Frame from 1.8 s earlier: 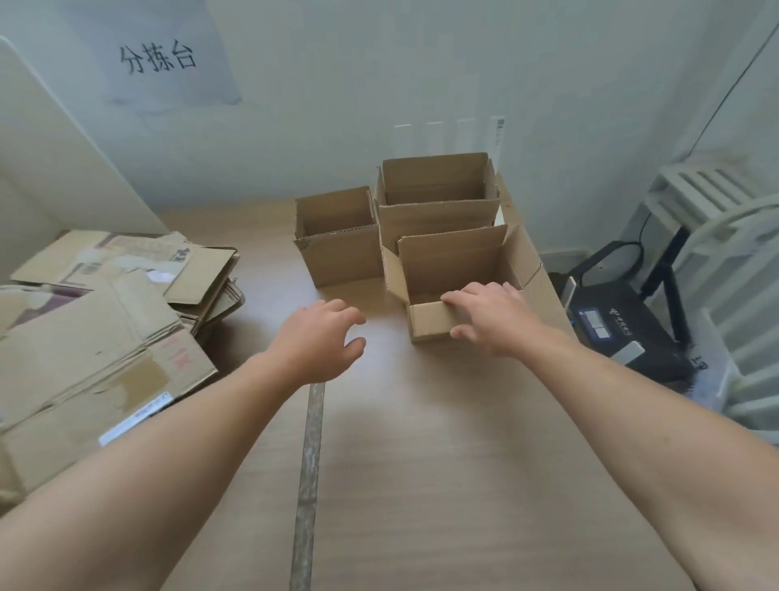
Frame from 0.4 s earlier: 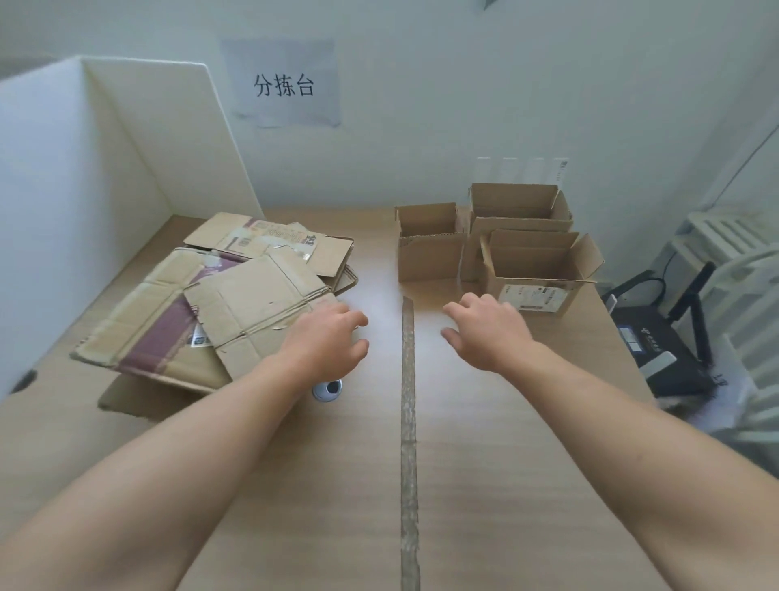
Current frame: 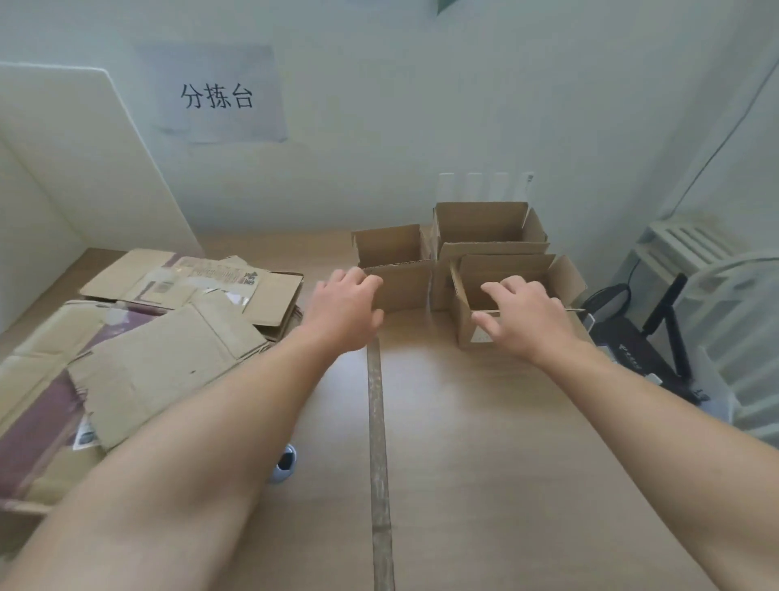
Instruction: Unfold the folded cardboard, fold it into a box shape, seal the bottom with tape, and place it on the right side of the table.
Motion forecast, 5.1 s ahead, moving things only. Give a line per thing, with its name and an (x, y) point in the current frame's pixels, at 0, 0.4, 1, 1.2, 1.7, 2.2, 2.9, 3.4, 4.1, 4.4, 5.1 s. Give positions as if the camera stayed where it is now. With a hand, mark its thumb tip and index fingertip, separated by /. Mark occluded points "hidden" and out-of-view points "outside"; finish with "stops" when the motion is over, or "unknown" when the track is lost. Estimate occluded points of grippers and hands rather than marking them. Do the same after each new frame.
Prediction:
medium cardboard box with white label: (511, 292) (511, 301) (540, 312) (540, 311) (542, 305) stops
small plain cardboard box: (393, 264) (397, 265) (440, 273) (440, 273) (435, 278) stops
small cardboard box with white label: (164, 363) (164, 363) (164, 363) (164, 363) (164, 363) (164, 363) (182, 397) outside outside outside outside
left hand: (380, 306)/(378, 278) (390, 276)/(394, 263) (438, 277)/(444, 273) (442, 275)/(445, 268) (408, 289)/(403, 274) (171, 372)/(169, 347) (36, 452)/(12, 385) outside unknown
right hand: (475, 310)/(484, 288) (518, 336)/(519, 311) (555, 330)/(560, 311) (557, 328)/(558, 307) (501, 349)/(524, 339) (251, 359)/(269, 336) (225, 431)/(214, 419) outside outside outside outside

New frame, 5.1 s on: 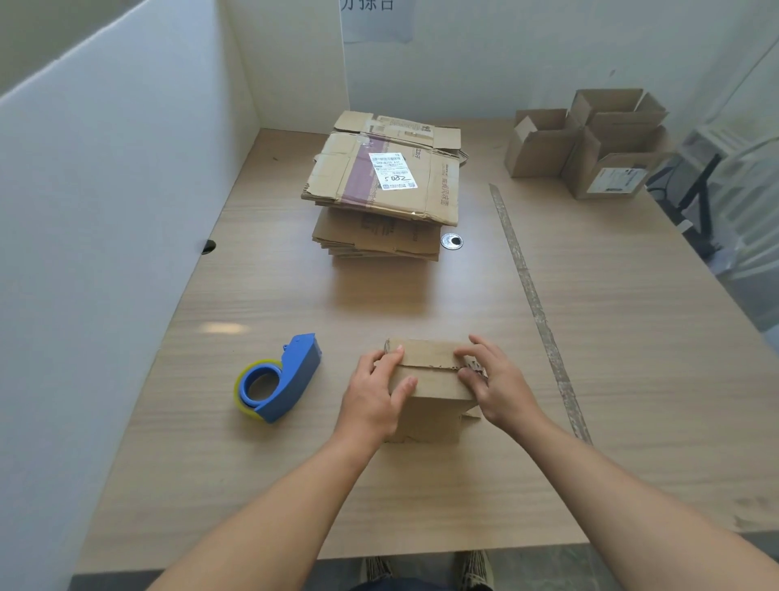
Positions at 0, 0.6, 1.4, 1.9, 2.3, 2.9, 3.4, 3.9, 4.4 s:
small cardboard box with white label: (431, 386) (454, 411) (418, 405) (414, 405) (417, 404) (438, 399) (494, 401) stops
blue tape dispenser: (279, 379) (279, 379) (279, 379) (283, 370) (292, 377) (346, 373) (394, 387) (408, 383) (409, 382)
left hand: (410, 373)/(400, 345) (431, 403)/(418, 375) (401, 398)/(398, 377) (302, 385)/(293, 344) (308, 385)/(296, 346) (340, 402)/(368, 355) (387, 415)/(428, 375) (403, 402)/(436, 373) (408, 401)/(444, 372)
right hand: (462, 370)/(453, 356) (478, 398)/(473, 393) (426, 399)/(421, 385) (429, 406)/(426, 389) (428, 407)/(424, 387) (429, 383)/(423, 355) (438, 383)/(433, 388) (515, 385)/(511, 389) (493, 377)/(504, 389)

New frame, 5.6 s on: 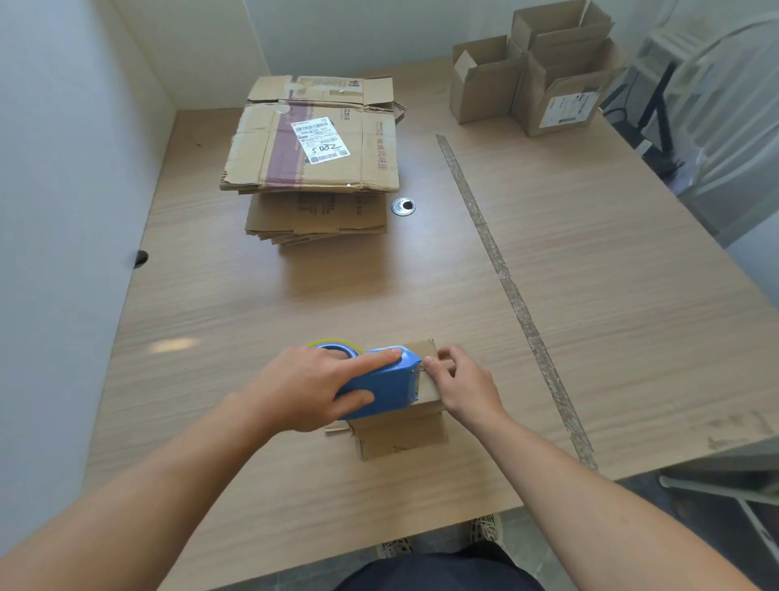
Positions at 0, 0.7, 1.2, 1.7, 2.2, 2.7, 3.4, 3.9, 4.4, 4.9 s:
small cardboard box with white label: (404, 412) (364, 400) (340, 402) (330, 406) (297, 417) (306, 404) (308, 409) (312, 416) (284, 403) (309, 351)
blue tape dispenser: (365, 379) (226, 395) (259, 399) (293, 410) (235, 403) (226, 411) stops
left hand: (368, 391)/(399, 343) (254, 382)/(284, 350) (292, 382)/(308, 362) (314, 387)/(319, 366) (277, 392)/(263, 366) (355, 377)/(318, 363) (352, 381)/(330, 370) (326, 384)/(330, 368) (324, 351)/(327, 343) (349, 369)/(353, 349)
right hand: (426, 356)/(434, 364) (430, 356)/(431, 344) (428, 354)/(429, 343) (404, 360)/(423, 355) (390, 369)/(404, 358) (380, 369)/(403, 357) (373, 382)/(397, 361) (403, 380)/(404, 359) (436, 328)/(422, 337) (440, 340)/(458, 300)

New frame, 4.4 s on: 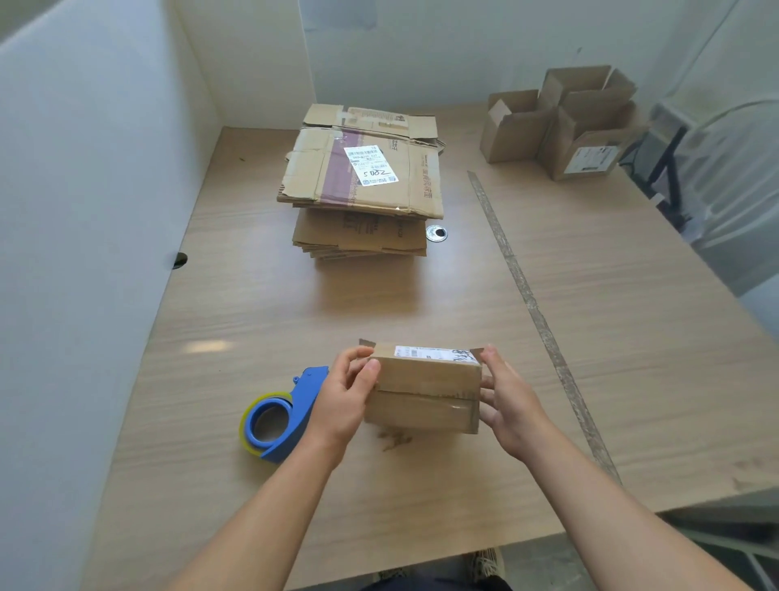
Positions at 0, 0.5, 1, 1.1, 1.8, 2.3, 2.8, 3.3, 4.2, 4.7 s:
small cardboard box with white label: (422, 388) (435, 354) (435, 360) (437, 361) (451, 351) (473, 336) (575, 250) (546, 170) (527, 144) (529, 149)
left hand: (378, 360)/(378, 353) (398, 380)/(402, 361) (382, 350)/(385, 334) (383, 345)/(382, 326) (376, 360)/(381, 338) (386, 349)/(390, 330) (487, 260)/(486, 247) (492, 188)/(484, 186) (490, 172)/(483, 167) (462, 165)/(450, 162)
right hand: (482, 347)/(465, 356) (486, 359)/(503, 322) (443, 355)/(440, 331) (437, 369)/(435, 349) (427, 393)/(425, 362) (456, 377)/(454, 351) (567, 282)/(560, 260) (551, 193)/(542, 179) (537, 157)/(528, 152) (504, 147)/(507, 150)

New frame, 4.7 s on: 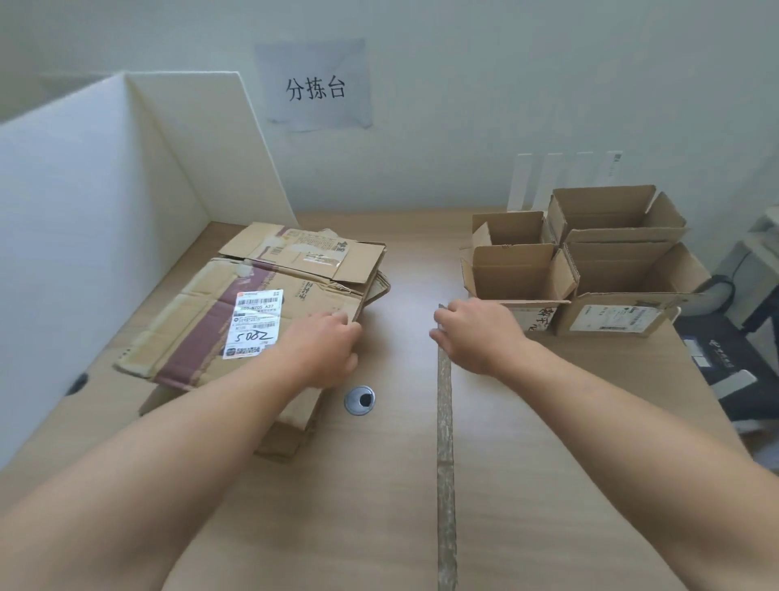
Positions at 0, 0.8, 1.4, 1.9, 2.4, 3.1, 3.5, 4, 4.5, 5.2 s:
large printed cardboard box with purple stripe: (253, 311) (224, 314) (140, 434) outside outside outside outside outside outside outside
left hand: (357, 347)/(353, 333) (208, 384)/(225, 367) outside outside outside outside outside outside/(95, 575) outside outside
right hand: (430, 323)/(444, 321) (297, 387)/(303, 376) (346, 531)/(438, 473) outside outside outside outside outside/(337, 570) outside outside

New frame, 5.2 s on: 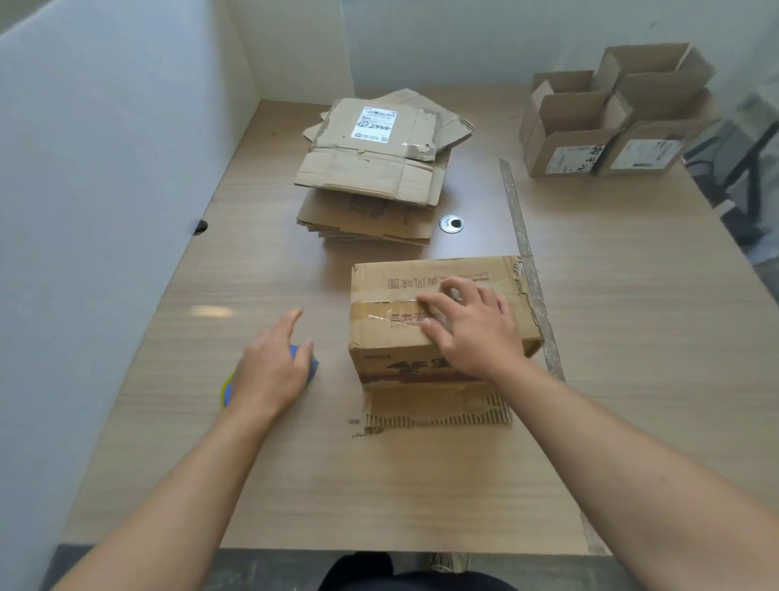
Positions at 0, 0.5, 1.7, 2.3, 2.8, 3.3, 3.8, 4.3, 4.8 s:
large printed cardboard box with purple stripe: (438, 335) (428, 326) (455, 324) (469, 322) (469, 322) (460, 326) (459, 321) (446, 314) (421, 311)
blue tape dispenser: (270, 378) (268, 372) (450, 256) (477, 266) (484, 262) (482, 260) (472, 261) (358, 246) (256, 265)
left hand: (306, 339)/(297, 309) (297, 382)/(287, 338) (416, 303)/(454, 260) (445, 300)/(483, 253) (447, 301)/(484, 257) (446, 301)/(482, 255) (450, 278)/(481, 233) (370, 262)/(399, 244) (285, 278)/(313, 267)
right hand: (424, 318)/(420, 295) (417, 304)/(416, 285) (463, 278)/(451, 267) (600, 263)/(594, 270) (554, 280)/(557, 280) (520, 287)/(542, 278) (506, 270)/(513, 283) stops

